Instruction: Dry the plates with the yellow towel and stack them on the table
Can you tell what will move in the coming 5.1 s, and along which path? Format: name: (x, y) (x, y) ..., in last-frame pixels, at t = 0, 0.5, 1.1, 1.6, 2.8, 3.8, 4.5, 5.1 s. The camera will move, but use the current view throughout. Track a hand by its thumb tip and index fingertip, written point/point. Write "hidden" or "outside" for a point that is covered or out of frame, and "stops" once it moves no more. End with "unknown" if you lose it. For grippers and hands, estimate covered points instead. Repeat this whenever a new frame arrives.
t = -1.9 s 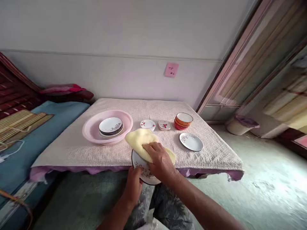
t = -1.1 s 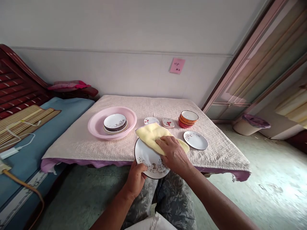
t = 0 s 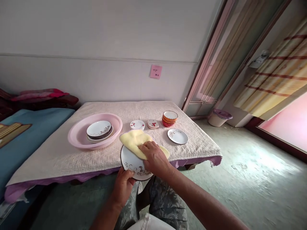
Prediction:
yellow towel: (139, 142) (127, 150) (144, 133) (137, 128) (143, 125) (153, 131) (151, 136) (148, 141)
large white floral plate: (137, 160) (137, 154) (137, 140) (140, 135) (142, 136) (141, 130) (143, 129) (140, 128)
left hand: (134, 170)/(134, 164) (135, 169)/(132, 163) (133, 151)/(134, 143) (138, 142)/(138, 137) (138, 140)/(140, 135) (133, 130)/(134, 129) (135, 129)/(137, 127) (132, 127)/(134, 125)
right hand: (145, 159)/(137, 148) (137, 167)/(128, 158) (150, 148)/(143, 140) (141, 139)/(136, 133) (151, 133)/(146, 125) (151, 130)/(152, 129) unknown

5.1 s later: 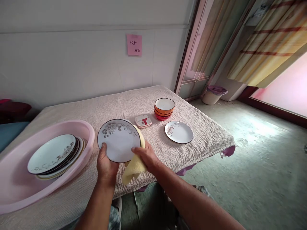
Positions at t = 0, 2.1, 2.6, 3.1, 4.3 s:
yellow towel: (136, 163) (140, 162) (143, 143) (125, 147) (143, 136)
large white floral plate: (119, 141) (116, 140) (134, 146) (129, 142) (128, 148)
left hand: (106, 142)/(110, 136) (100, 143)/(106, 136) (126, 146)/(131, 142) (108, 145)/(119, 139) (119, 148)/(121, 144)
right hand: (135, 149)/(132, 141) (139, 142)/(138, 145) (141, 138)/(141, 136) (130, 162)/(123, 152) (145, 137)/(143, 131)

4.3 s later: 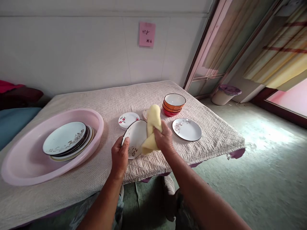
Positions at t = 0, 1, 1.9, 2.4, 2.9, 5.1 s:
yellow towel: (153, 129) (154, 149) (152, 154) (150, 151) (158, 156) (142, 133)
large white floral plate: (137, 139) (136, 130) (138, 127) (132, 131) (141, 130) (133, 140)
left hand: (129, 138)/(130, 135) (124, 133)/(124, 126) (125, 132)/(128, 127) (117, 131)/(120, 127) (117, 130)/(124, 124) (119, 137)/(130, 134)
right hand: (155, 130)/(153, 124) (153, 134)/(152, 130) (151, 137)/(150, 132) (148, 136)/(146, 132) (153, 138)/(151, 134) (141, 138)/(138, 127)

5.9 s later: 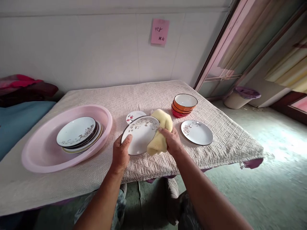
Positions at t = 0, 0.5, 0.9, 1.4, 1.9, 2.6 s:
yellow towel: (160, 133) (158, 141) (157, 148) (166, 150) (163, 159) (158, 171)
large white floral plate: (140, 135) (145, 129) (139, 132) (148, 128) (146, 123) (170, 126)
left hand: (131, 135)/(130, 128) (133, 132)/(133, 125) (126, 130)/(127, 128) (133, 131)/(133, 133) (139, 135)/(137, 132) (162, 132)/(157, 131)

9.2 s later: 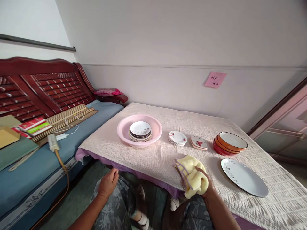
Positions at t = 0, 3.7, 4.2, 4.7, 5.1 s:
yellow towel: (193, 174) hidden hidden hidden (206, 174)
white floral plate: (140, 128) (165, 180) (165, 173) (168, 172) (167, 164)
left hand: (117, 172)/(119, 174) (157, 182)/(157, 174) (157, 174)/(157, 168) (161, 172)/(159, 166) (159, 162)/(159, 157)

